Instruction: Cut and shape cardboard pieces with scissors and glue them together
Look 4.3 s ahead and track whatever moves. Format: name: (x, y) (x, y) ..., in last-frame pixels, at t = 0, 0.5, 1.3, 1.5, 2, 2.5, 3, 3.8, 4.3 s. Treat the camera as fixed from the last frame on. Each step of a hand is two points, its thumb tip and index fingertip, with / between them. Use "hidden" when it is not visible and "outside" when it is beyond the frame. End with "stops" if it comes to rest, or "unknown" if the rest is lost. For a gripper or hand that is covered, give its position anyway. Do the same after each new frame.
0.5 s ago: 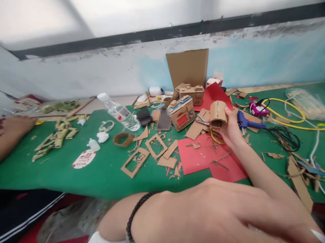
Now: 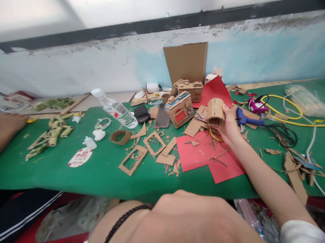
rolled cardboard tube: (216, 112) (216, 112) (193, 123) (191, 121) (187, 116) (187, 114) (187, 115) stops
scissors with red and yellow handles: (210, 129) (210, 129) (210, 129) (211, 123) (211, 123) (221, 107) (216, 109) (209, 116) (209, 116)
right hand: (223, 104)/(216, 103) (223, 104)/(217, 104) (213, 119)/(215, 121) (217, 127)/(218, 123) (213, 129)/(219, 122) (223, 115)/(227, 111) (209, 120)/(219, 109) (208, 122)/(212, 114) (206, 122)/(211, 115)

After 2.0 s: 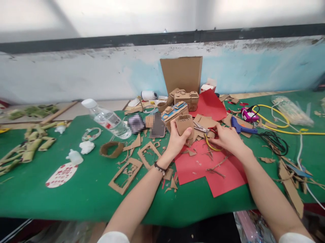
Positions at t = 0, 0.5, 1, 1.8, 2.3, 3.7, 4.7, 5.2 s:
rolled cardboard tube: (185, 126) (184, 125) (185, 125) (186, 127) (185, 127) (188, 128) (190, 129) (191, 129)
scissors with red and yellow handles: (207, 132) (217, 117) (213, 120) (207, 126) (206, 126) (207, 127) (207, 130) (207, 130)
left hand: (192, 127)/(183, 120) (191, 127)/(182, 118) (190, 126)/(181, 116) (189, 124)/(188, 119) (188, 124)/(187, 119) (194, 130)/(187, 117) (196, 134)/(188, 116) (196, 135)/(188, 116)
right hand: (210, 138)/(215, 130) (219, 125)/(223, 121) (206, 130)/(216, 119) (206, 132)/(209, 124) (204, 132)/(208, 124) (205, 131)/(209, 127) (207, 132)/(208, 129) (206, 133)/(208, 131)

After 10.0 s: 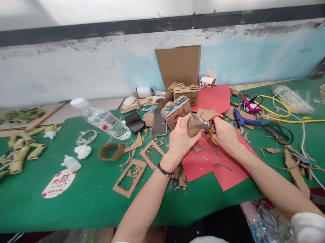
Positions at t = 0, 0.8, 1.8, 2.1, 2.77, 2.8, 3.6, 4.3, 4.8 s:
scissors with red and yellow handles: (209, 126) (214, 120) (211, 122) (211, 124) (210, 125) (210, 125) (209, 125) (208, 124) (212, 123)
left hand: (201, 131)/(192, 116) (196, 122)/(191, 113) (201, 128)/(194, 115) stops

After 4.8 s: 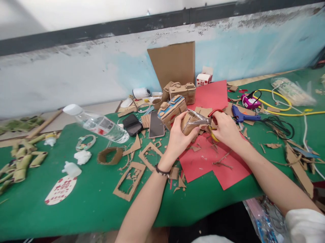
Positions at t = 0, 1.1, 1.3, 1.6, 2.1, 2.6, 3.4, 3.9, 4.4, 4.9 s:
scissors with red and yellow handles: (209, 122) (208, 124) (209, 124) (208, 124) (206, 125) (214, 116) (217, 119) stops
left hand: (197, 127)/(188, 112) (199, 131)/(190, 115) (198, 130)/(190, 115) (199, 131)/(191, 116) (198, 132)/(191, 116) (200, 129)/(189, 112) (197, 127)/(179, 111) (197, 133)/(190, 115) (194, 127)/(194, 117) (197, 127)/(191, 115)
right hand: (205, 123)/(210, 120) (209, 125)/(210, 122) (211, 124)/(211, 123) (210, 126)/(209, 122) (209, 126)/(209, 123) (209, 118)/(214, 118) (206, 104)/(206, 103) (191, 138)/(191, 112) (193, 128)/(191, 113) (202, 116)/(189, 113)

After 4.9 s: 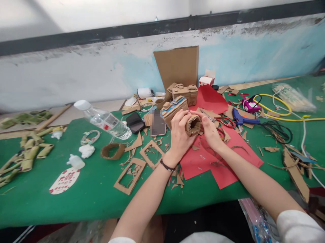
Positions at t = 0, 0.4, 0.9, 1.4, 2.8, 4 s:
rolled cardboard tube: (192, 125) (194, 126) (193, 126) (190, 125) (190, 124) (184, 121)
scissors with red and yellow handles: (216, 120) (216, 120) (216, 120) (216, 120) (215, 121) (216, 105)
left hand: (197, 127)/(192, 115) (199, 129)/(193, 116) (198, 128)/(192, 116) (197, 128)/(187, 114) (202, 132)/(182, 113) (183, 120)/(182, 108)
right hand: (202, 117)/(190, 113) (199, 116)/(190, 114) (198, 117)/(190, 115) (197, 121)/(188, 114) (219, 128)/(221, 122) (209, 109)/(214, 105)

